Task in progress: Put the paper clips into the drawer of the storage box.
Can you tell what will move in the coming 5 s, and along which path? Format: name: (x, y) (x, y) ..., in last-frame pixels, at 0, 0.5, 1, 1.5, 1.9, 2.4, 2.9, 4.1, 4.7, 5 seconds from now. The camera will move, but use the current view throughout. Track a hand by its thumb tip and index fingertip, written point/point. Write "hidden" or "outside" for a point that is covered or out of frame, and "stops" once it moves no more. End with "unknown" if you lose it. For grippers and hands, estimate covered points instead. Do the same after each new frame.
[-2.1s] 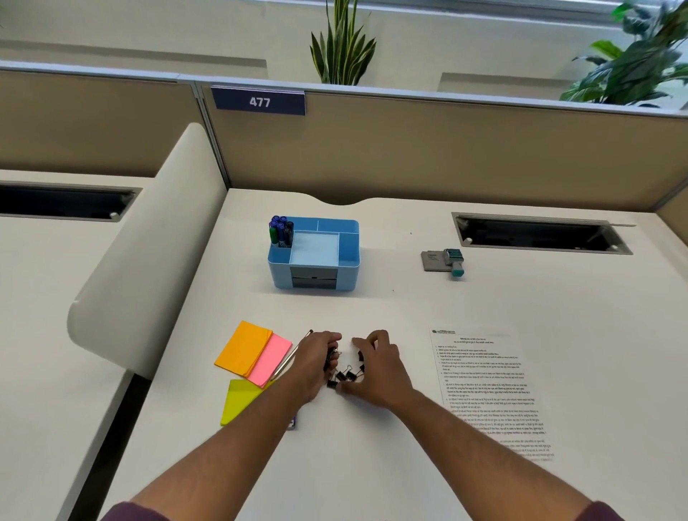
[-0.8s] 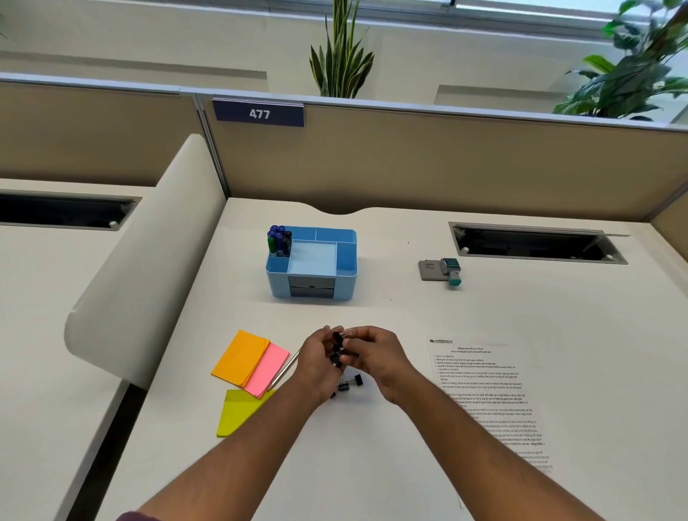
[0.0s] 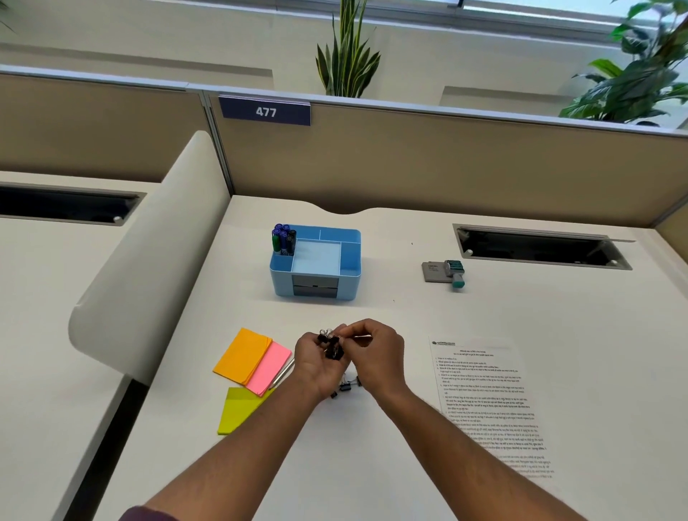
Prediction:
black binder clips: (330, 345) (309, 343) (299, 345) (313, 350) (324, 354) (325, 353) (320, 351) (341, 344) (362, 340) (367, 337)
left hand: (328, 341)/(346, 331) (308, 334)/(315, 328) (299, 337)/(306, 330) (311, 342)/(320, 337) (321, 343)/(332, 341) (319, 337)/(333, 338) (316, 338)/(327, 337) (339, 327)/(351, 328) (349, 303)/(366, 310) (346, 297)/(358, 297)
right hand: (345, 341)/(340, 334) (336, 388)/(348, 346) (334, 389)/(328, 363) (369, 373)/(355, 367) (367, 356)/(368, 346) (342, 351)/(332, 337) (361, 376)/(364, 358) (360, 323)/(339, 324) (372, 326)/(355, 313) (377, 326)/(359, 313)

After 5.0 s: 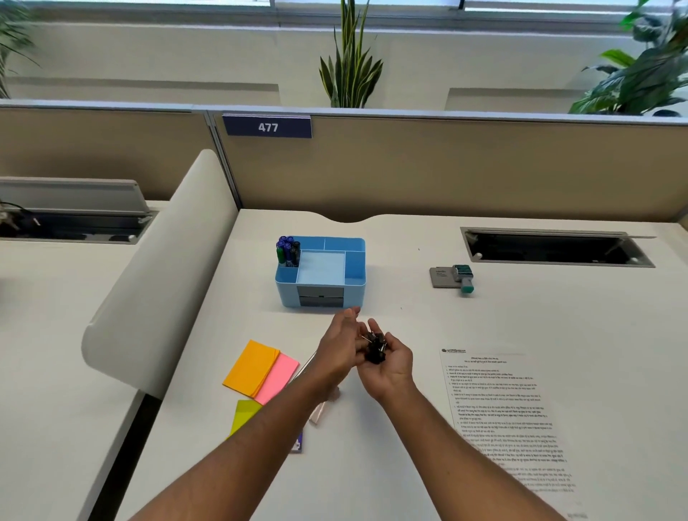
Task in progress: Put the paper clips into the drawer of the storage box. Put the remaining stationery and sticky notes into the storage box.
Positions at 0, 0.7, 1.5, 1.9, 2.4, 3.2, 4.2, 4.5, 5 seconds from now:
black binder clips: (374, 347) (382, 351) (350, 319) (325, 310) (320, 309) (320, 309) hidden hidden hidden
small clear drawer: (320, 292) (321, 293) (318, 318) (318, 317) (320, 318) (319, 309) (316, 292) stops
silver pen: (306, 365) (306, 365) (306, 365) (306, 365) (306, 365) (306, 365) (306, 365) (288, 374) (310, 366)
left hand: (348, 307)/(362, 307) (317, 326)/(319, 294) (317, 339)/(315, 317) (305, 339)/(299, 317) (297, 325)/(287, 280) (297, 317)/(295, 285) (296, 323)/(293, 290) (286, 338)/(280, 300) (276, 325)/(273, 296)
right hand: (383, 336)/(364, 323) (387, 336)/(369, 328) (359, 307)/(341, 303) (340, 294)/(336, 306) (354, 298)/(353, 286) (343, 312)/(340, 282) (334, 318)/(335, 300) (316, 364)/(303, 356) (341, 359)/(333, 358)

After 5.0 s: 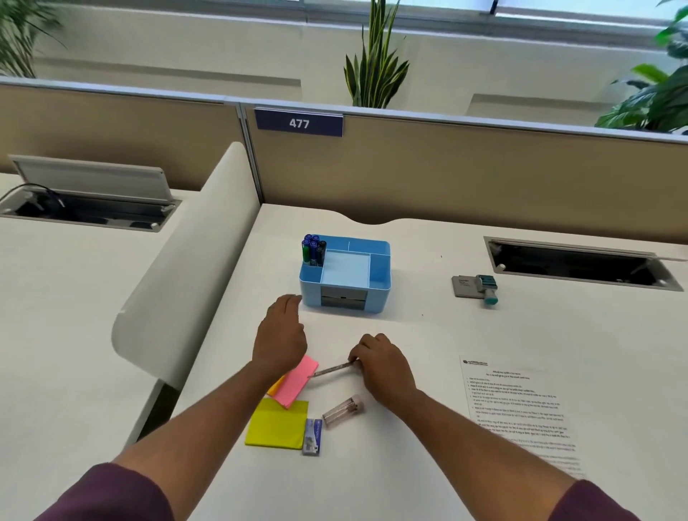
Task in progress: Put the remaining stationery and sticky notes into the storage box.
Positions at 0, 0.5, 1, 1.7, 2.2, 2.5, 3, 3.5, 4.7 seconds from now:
silver pen: (334, 368) (327, 298) (317, 260) (320, 278) stops
clear pink tube: (343, 411) (343, 411) (343, 411) (343, 411) (335, 412) (343, 389) (351, 260) (385, 272) (379, 281)
orange sticky note pad: (276, 386) (276, 386) (276, 386) (276, 386) (276, 386) (276, 386) (276, 386) (276, 386) (263, 372)
left hand: (299, 324)/(297, 295) (329, 308)/(330, 303) (316, 275)/(311, 264) (305, 310)/(296, 277) (304, 312)/(297, 273) (304, 313)/(301, 277) (302, 309)/(302, 277) (300, 318)/(301, 280) (283, 381)/(263, 347)
right hand: (361, 363)/(354, 362) (337, 320)/(337, 316) (326, 246)/(327, 245) (334, 269)/(343, 257) (339, 405)/(338, 376) (351, 392)/(353, 380) (358, 264)/(364, 259) (381, 274)/(380, 261) (293, 395)/(313, 351)

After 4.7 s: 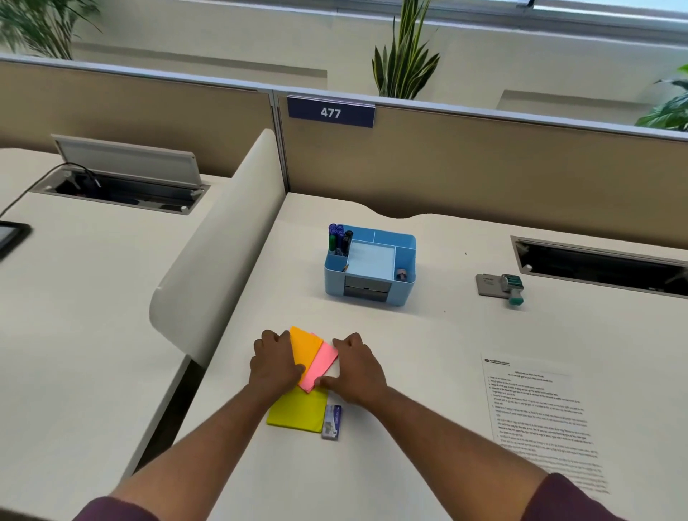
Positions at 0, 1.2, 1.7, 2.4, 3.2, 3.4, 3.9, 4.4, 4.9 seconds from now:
orange sticky note pad: (304, 349) (315, 374) (357, 357) (379, 367) (398, 362) (398, 359) (402, 363) (401, 365) (392, 339)
pink sticky note pad: (319, 366) hidden (360, 381) (370, 342) hidden hidden hidden hidden hidden
yellow-green sticky note pad: (298, 408) (298, 409) (320, 382) (348, 368) (396, 359) hidden hidden hidden hidden
left hand: (305, 365)/(286, 332) (290, 410)/(290, 358) (310, 383)/(313, 339) (331, 353)/(341, 336) (375, 362)/(387, 351) (375, 352)/(377, 345) (378, 365)/(389, 352) (370, 367)/(384, 354) (367, 340)/(370, 341)
right hand: (314, 380)/(334, 339) (320, 387)/(329, 344) (364, 360)/(375, 347) (391, 364)/(399, 354) (410, 371)/(407, 354) (408, 362)/(413, 353) (408, 368)/(422, 344) (410, 376)/(418, 372) (405, 351)/(404, 347)

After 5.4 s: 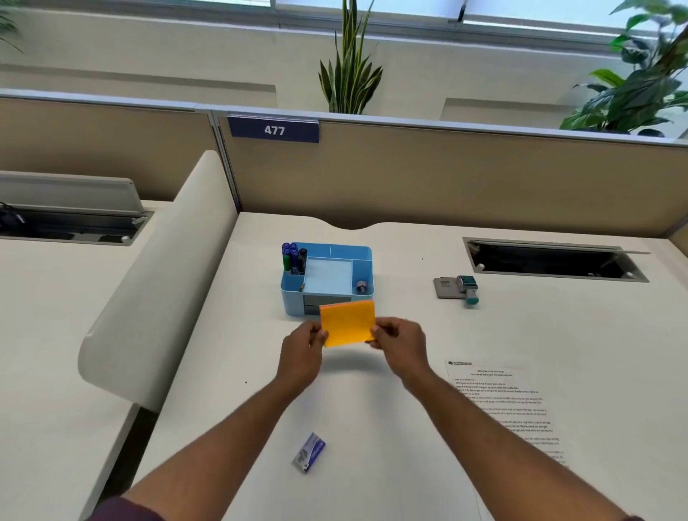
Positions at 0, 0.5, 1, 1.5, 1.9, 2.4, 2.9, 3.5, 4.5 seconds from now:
orange sticky note pad: (347, 323) (359, 233) (350, 251) stops
small blue and white eraser: (310, 452) (310, 452) (310, 452) (310, 452) (310, 452) (312, 442) (346, 305) (314, 240) hidden
left hand: (322, 330)/(323, 327) (286, 313)/(286, 280) (286, 321)/(284, 281) (292, 323)/(280, 285) (291, 347)/(281, 311) (291, 339)/(277, 304) (294, 321)/(281, 284) (292, 324)/(284, 285) (299, 325)/(282, 282)
right hand: (376, 329)/(376, 322) (388, 227)/(381, 224) (370, 251)/(365, 248) (375, 282)/(375, 273) (312, 425)/(316, 402) (300, 460)/(309, 415) (335, 318)/(345, 288) (312, 238)/(304, 227) (352, 284)/(349, 262)

